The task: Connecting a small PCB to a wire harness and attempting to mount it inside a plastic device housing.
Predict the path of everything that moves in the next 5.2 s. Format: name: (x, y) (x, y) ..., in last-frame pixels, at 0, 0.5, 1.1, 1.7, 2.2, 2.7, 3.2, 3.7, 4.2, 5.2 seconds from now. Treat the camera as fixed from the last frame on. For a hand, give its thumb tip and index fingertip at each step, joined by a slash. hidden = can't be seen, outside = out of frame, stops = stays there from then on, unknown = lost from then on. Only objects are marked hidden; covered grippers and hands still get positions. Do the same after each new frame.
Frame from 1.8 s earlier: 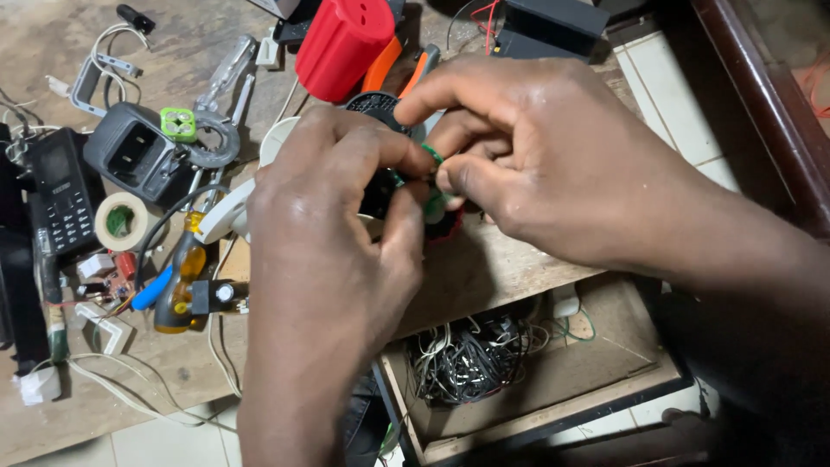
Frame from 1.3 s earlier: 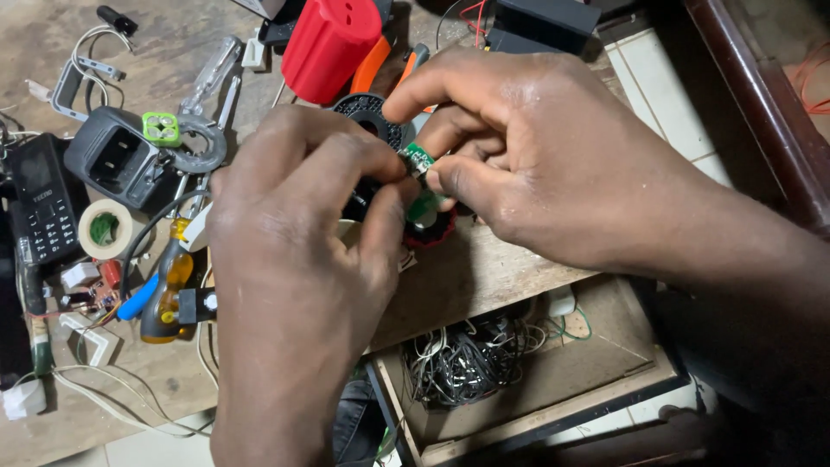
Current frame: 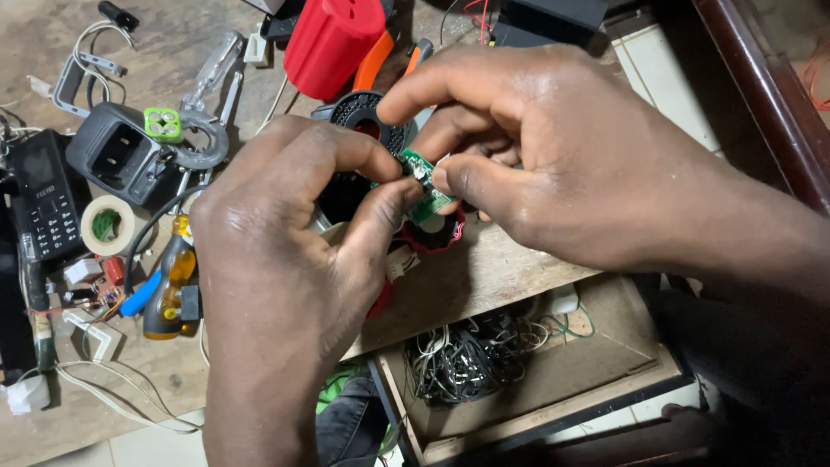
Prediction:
small green circuit board: (425, 184) (415, 172) (417, 179) (420, 173) (423, 173) (423, 165) (424, 173) (430, 164) (436, 166) (444, 157)
thin wire harness with white plug: hidden hidden hidden hidden hidden (411, 165) (405, 162) (414, 158) (420, 171) (430, 195)
left hand: (407, 180)/(390, 174) (396, 173)/(399, 172) (391, 179)/(392, 182) (391, 179)/(393, 173) (396, 171)/(396, 157) (400, 177)/(397, 169) (395, 164)/(395, 157) (401, 168)/(409, 163) (404, 175)/(406, 169) (431, 198)/(426, 191)
right hand: (462, 171)/(381, 126) (437, 183)/(386, 138) (456, 181)/(380, 166) (456, 175)/(383, 156) (448, 175)/(383, 150) (452, 167)/(393, 137) (439, 167)/(387, 157) (457, 159)/(397, 144) (476, 164)/(389, 146) (471, 139)/(428, 117)

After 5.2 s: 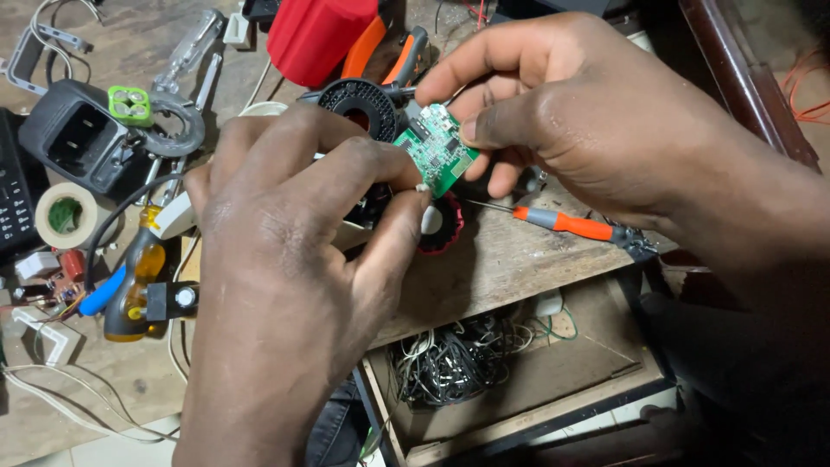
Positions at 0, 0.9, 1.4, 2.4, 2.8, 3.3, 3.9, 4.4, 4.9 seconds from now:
small green circuit board: (436, 149) (426, 154) (420, 159) (427, 176) (430, 153) (438, 140) (443, 182) (431, 157) (433, 139)
thin wire harness with white plug: (421, 188) (393, 151) (390, 149) (402, 149) (422, 156) (419, 151) (415, 144) (414, 151) hidden
left hand: (422, 191)/(416, 183) (386, 154)/(378, 149) (374, 157)/(370, 139) (392, 156)/(390, 151) (408, 170)/(423, 155) (404, 145)/(417, 133) (406, 156)/(408, 140) (394, 158)/(408, 148) (416, 151)/(416, 154)
right hand: (466, 131)/(420, 106) (477, 137)/(409, 114) (418, 153)/(393, 145) (412, 151)/(407, 154) (454, 153)/(401, 109) (480, 148)/(390, 112) (440, 142)/(432, 167) (438, 155)/(399, 100) (437, 158)/(404, 136)

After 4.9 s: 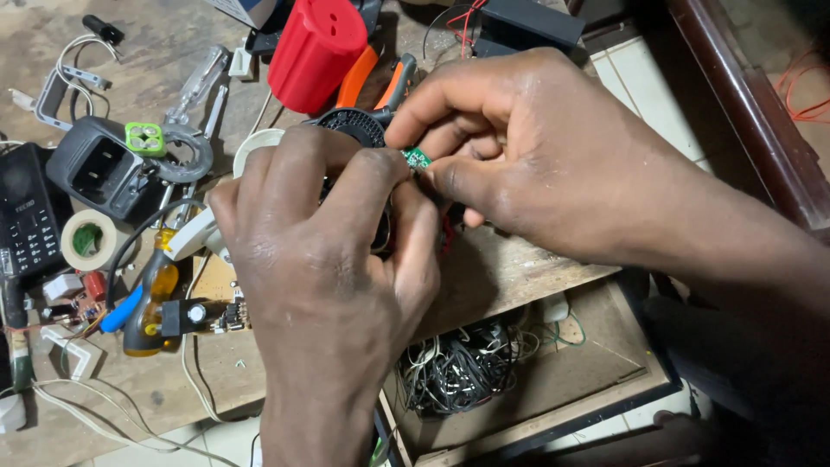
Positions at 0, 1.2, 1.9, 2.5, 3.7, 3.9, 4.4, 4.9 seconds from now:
small green circuit board: (418, 163) (434, 178) (432, 181) (427, 184) (428, 182) (427, 185) (428, 193) (427, 184)
left hand: (400, 177)/(400, 180) (407, 179)/(407, 176) (401, 187)/(416, 174) (400, 191)/(407, 189) (418, 186)/(408, 199) (409, 196)/(406, 189) (406, 207)/(413, 189) (413, 192)/(409, 207)
right hand: (422, 181)/(391, 162) (454, 165)/(383, 174) (453, 164)/(389, 164) (452, 172)/(385, 162) (454, 166)/(388, 175) (447, 166)/(395, 161) (438, 171)/(391, 160) (433, 177)/(388, 163)

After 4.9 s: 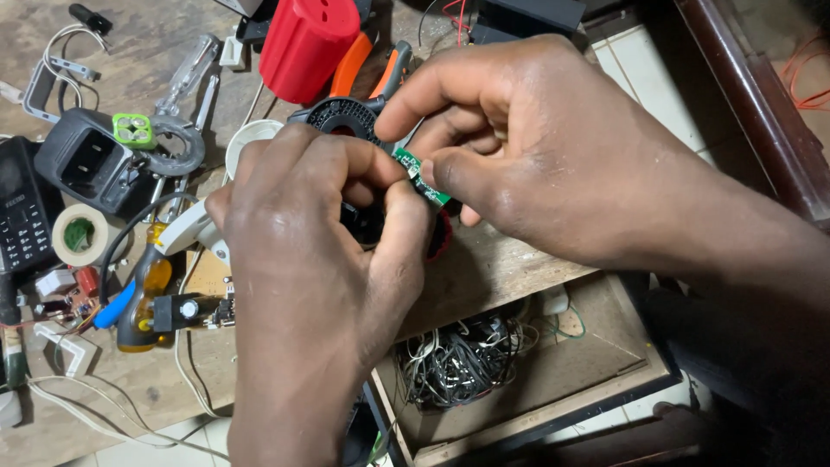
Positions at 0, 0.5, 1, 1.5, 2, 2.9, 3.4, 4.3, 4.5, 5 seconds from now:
small green circuit board: (421, 176) (427, 172) (419, 148) (422, 134) (413, 135) (413, 140) (419, 155) (420, 161) (420, 153) (418, 149)
thin wire harness with white plug: (414, 173) (415, 164) hidden hidden hidden hidden hidden hidden (361, 172) (361, 172)
left hand: (407, 185)/(404, 200) (403, 177)/(407, 183) (439, 204)/(427, 144) (385, 184)/(419, 134) (404, 192)/(410, 141) (400, 186)/(407, 148) (397, 174)/(405, 151) (385, 182)/(398, 157) (348, 190)/(360, 143) (406, 206)/(385, 107)
right hand: (427, 169)/(381, 155) (430, 153)/(387, 133) (456, 135)/(405, 106) (454, 115)/(411, 83) (444, 120)/(414, 88) (482, 129)/(413, 106) (443, 143)/(401, 119) (456, 144)/(403, 116) (472, 134)/(408, 117) (439, 123)/(416, 119)

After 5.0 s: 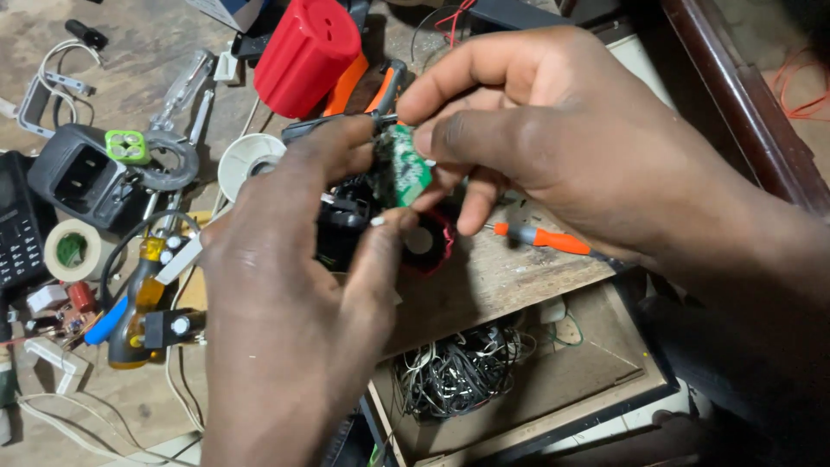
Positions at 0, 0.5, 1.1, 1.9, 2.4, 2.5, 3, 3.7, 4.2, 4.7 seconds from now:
small green circuit board: (403, 165) (393, 159) (390, 168) (376, 162) (388, 160) (378, 157) (325, 167) (340, 180) (107, 240) (299, 263)
round speaker in red ribbed casing: (424, 244) (424, 244) (417, 232) (425, 226) (437, 223) (439, 223) (428, 176) (452, 237) (468, 230) (478, 242)
left hand: (392, 221)/(369, 123) (364, 181)/(382, 169) (379, 196)/(386, 173) (392, 171)/(392, 124) (368, 183)/(392, 134) (367, 177)/(386, 129) (328, 173)/(323, 130) (349, 179)/(360, 117) (4, 182)/(104, 163) (377, 230)/(370, 213)
right hand: (423, 140)/(401, 135) (403, 204)/(409, 223) (420, 189)/(430, 214) (414, 156)/(417, 186) (434, 148)/(442, 163) (424, 150)/(435, 164) (461, 101)/(459, 127) (412, 150)/(412, 179) (410, 166)/(410, 192) (413, 209)/(413, 225)

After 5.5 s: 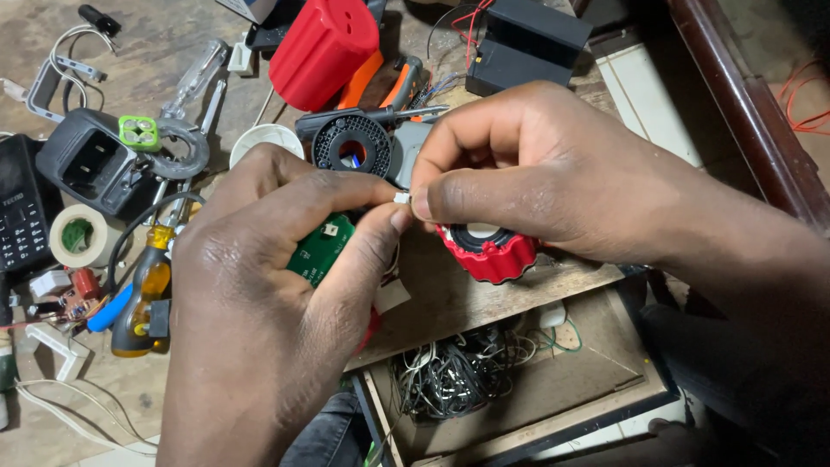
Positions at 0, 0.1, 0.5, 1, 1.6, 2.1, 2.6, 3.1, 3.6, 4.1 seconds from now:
small green circuit board: (322, 249) (322, 249) (318, 248) (307, 248) (300, 250) (300, 251) (300, 250) (302, 251) (308, 247) (276, 228)
round speaker in red ribbed casing: (488, 246) (489, 247) (422, 266) (432, 250) (420, 259) (423, 255) (424, 249) stops
thin wire harness with white plug: (399, 198) (400, 200) (396, 197) (387, 199) (385, 200) (383, 199) (382, 198) (384, 200) (378, 200) (351, 188)
left hand: (400, 209)/(397, 195) (399, 211)/(396, 197) (398, 208)/(391, 201) (380, 208)/(380, 195) (381, 213)/(380, 200) (376, 213)/(382, 199) (381, 211)/(380, 198) (379, 214)/(384, 200) (377, 203)/(378, 191) (311, 276)/(304, 115)
right hand: (422, 199)/(423, 220) (424, 207)/(428, 222) (437, 222)/(428, 225) (416, 224)/(419, 234) (403, 219)/(422, 208) (410, 213)/(429, 190) (412, 203)/(425, 182) (419, 202)/(410, 191) (381, 195)/(392, 204) (371, 184)/(361, 187)

